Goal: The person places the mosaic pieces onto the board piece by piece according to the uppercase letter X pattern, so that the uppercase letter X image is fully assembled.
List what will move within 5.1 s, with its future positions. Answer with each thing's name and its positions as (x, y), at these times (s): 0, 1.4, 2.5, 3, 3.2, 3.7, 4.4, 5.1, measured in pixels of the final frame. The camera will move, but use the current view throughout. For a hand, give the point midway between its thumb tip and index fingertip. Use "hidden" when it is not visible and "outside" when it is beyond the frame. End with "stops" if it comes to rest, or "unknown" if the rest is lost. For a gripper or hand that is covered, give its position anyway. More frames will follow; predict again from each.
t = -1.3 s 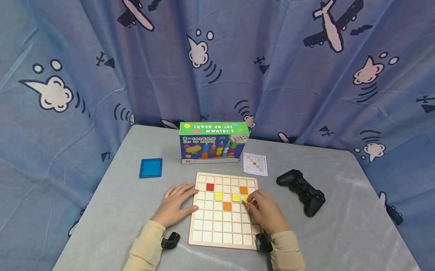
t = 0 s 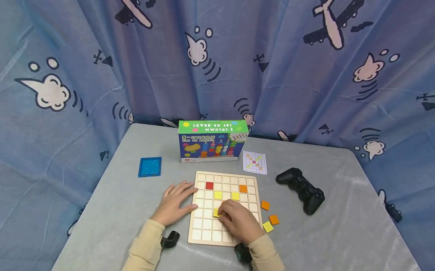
orange square mosaic tile: (265, 205) hidden (265, 205) (266, 202) (261, 199) (244, 207) (236, 213) (237, 214)
right hand: (226, 215) (250, 201) (270, 203) (273, 202) (268, 200) (251, 211) (243, 215) (243, 214)

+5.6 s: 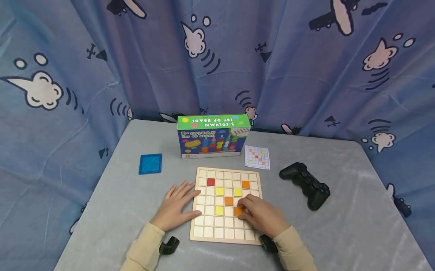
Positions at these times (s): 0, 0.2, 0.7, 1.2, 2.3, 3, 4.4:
orange square mosaic tile: (277, 216) (277, 216) (277, 216) (277, 216) (267, 205) (226, 205) (209, 220)
right hand: (247, 210) (258, 208) (281, 218) (284, 217) (274, 209) (234, 210) (216, 223)

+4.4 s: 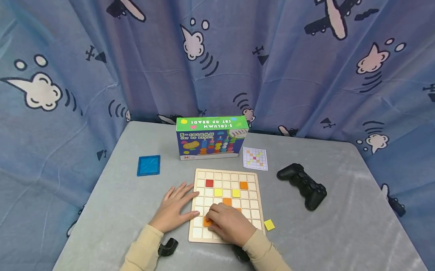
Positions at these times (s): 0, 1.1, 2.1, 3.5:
right hand: (214, 224) (251, 214) (275, 226) unknown

